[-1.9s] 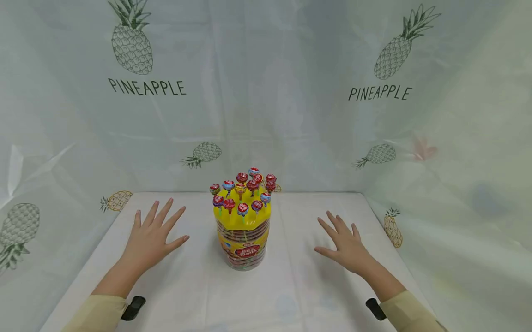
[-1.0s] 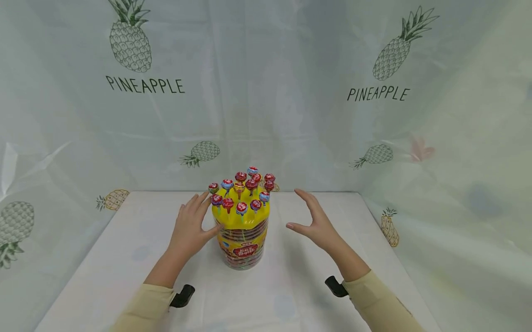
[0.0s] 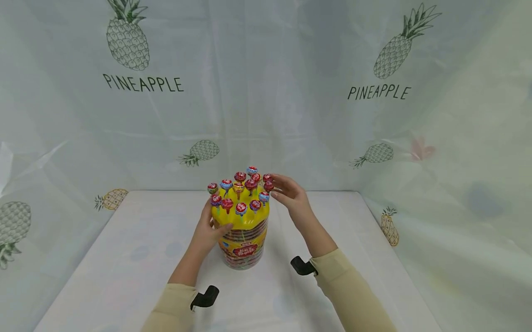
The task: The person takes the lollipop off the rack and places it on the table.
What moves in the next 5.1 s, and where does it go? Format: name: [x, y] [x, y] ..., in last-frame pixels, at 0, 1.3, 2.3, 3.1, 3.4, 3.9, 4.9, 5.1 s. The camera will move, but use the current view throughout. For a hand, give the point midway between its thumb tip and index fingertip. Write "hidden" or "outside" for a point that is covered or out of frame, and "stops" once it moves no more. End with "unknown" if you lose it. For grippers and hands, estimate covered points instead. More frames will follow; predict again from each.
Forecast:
red lollipop with red stick: [268, 179] [285, 188] [283, 227] [279, 235] stops
right hand: [272, 184] [287, 190] [284, 229] [279, 238] [278, 238] [277, 238] [285, 206] [282, 201]

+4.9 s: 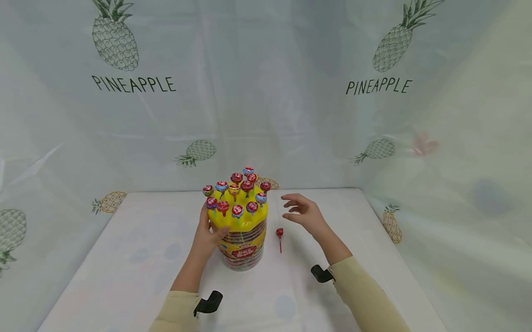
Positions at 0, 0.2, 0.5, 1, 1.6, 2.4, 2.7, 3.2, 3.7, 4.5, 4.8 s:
dark red lollipop with green stick: [265, 187] [265, 187] [265, 187] [265, 189] [276, 184] [287, 215] [289, 225] [289, 234] [286, 234] stops
right hand: [284, 207] [279, 202] [271, 200] [267, 198] [279, 189] [289, 220] [290, 229] [291, 238] [288, 238] stops

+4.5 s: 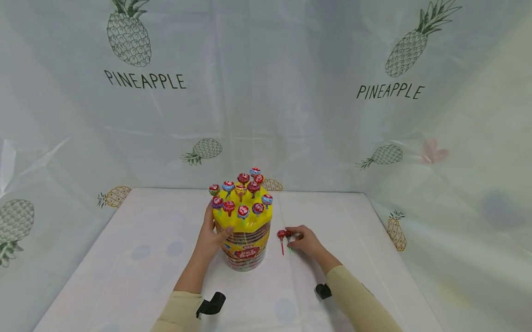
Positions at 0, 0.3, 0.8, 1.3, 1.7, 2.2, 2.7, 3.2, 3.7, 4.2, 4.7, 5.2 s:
blue lollipop with yellow stick: [267, 200] [267, 200] [267, 200] [267, 200] [266, 200] [273, 194] [287, 196] [297, 206] [299, 222] [298, 234] stops
right hand: [287, 240] [289, 237] [289, 211] [278, 198] [267, 202] [273, 195] [291, 195] [301, 205] [301, 221] [298, 234] [296, 237] [296, 239]

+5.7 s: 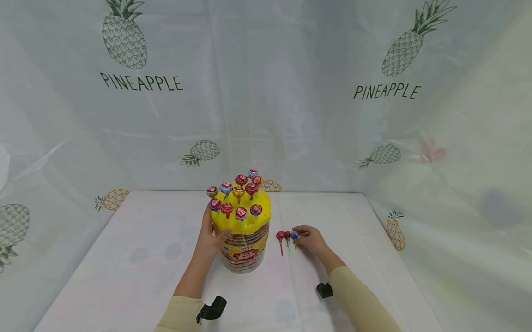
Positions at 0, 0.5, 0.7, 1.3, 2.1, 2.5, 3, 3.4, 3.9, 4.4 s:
purple lollipop with yellow stick: [256, 211] [256, 211] [256, 211] [256, 211] [256, 211] [256, 211] [256, 211] [256, 211] [256, 211] [267, 202]
right hand: [295, 239] [295, 237] [296, 237] [295, 238] [296, 238] [295, 238] [293, 213] [274, 214] [258, 225] [267, 216]

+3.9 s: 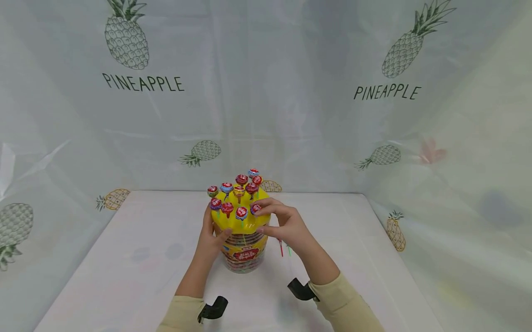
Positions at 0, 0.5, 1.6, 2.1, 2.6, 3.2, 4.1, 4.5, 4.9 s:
purple lollipop with yellow stick: [256, 210] [267, 201] [301, 228] [303, 235] stops
right hand: [258, 224] [268, 216] [302, 233] [304, 240] [302, 241] [301, 241] [281, 209] [261, 204] [256, 198]

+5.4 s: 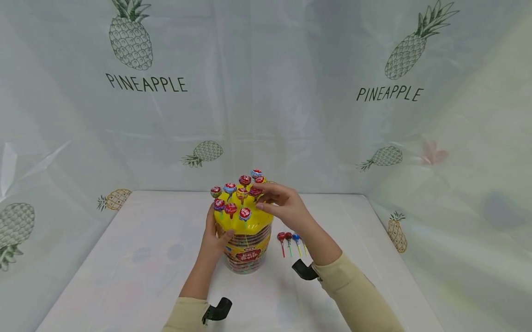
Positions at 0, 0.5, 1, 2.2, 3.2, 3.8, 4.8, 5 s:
dark red lollipop with yellow stick: [256, 191] [257, 192] [259, 188] [312, 230] [311, 237] stops
right hand: [255, 197] [255, 198] [258, 192] [313, 234] [314, 239] [313, 240] [314, 234] [311, 221]

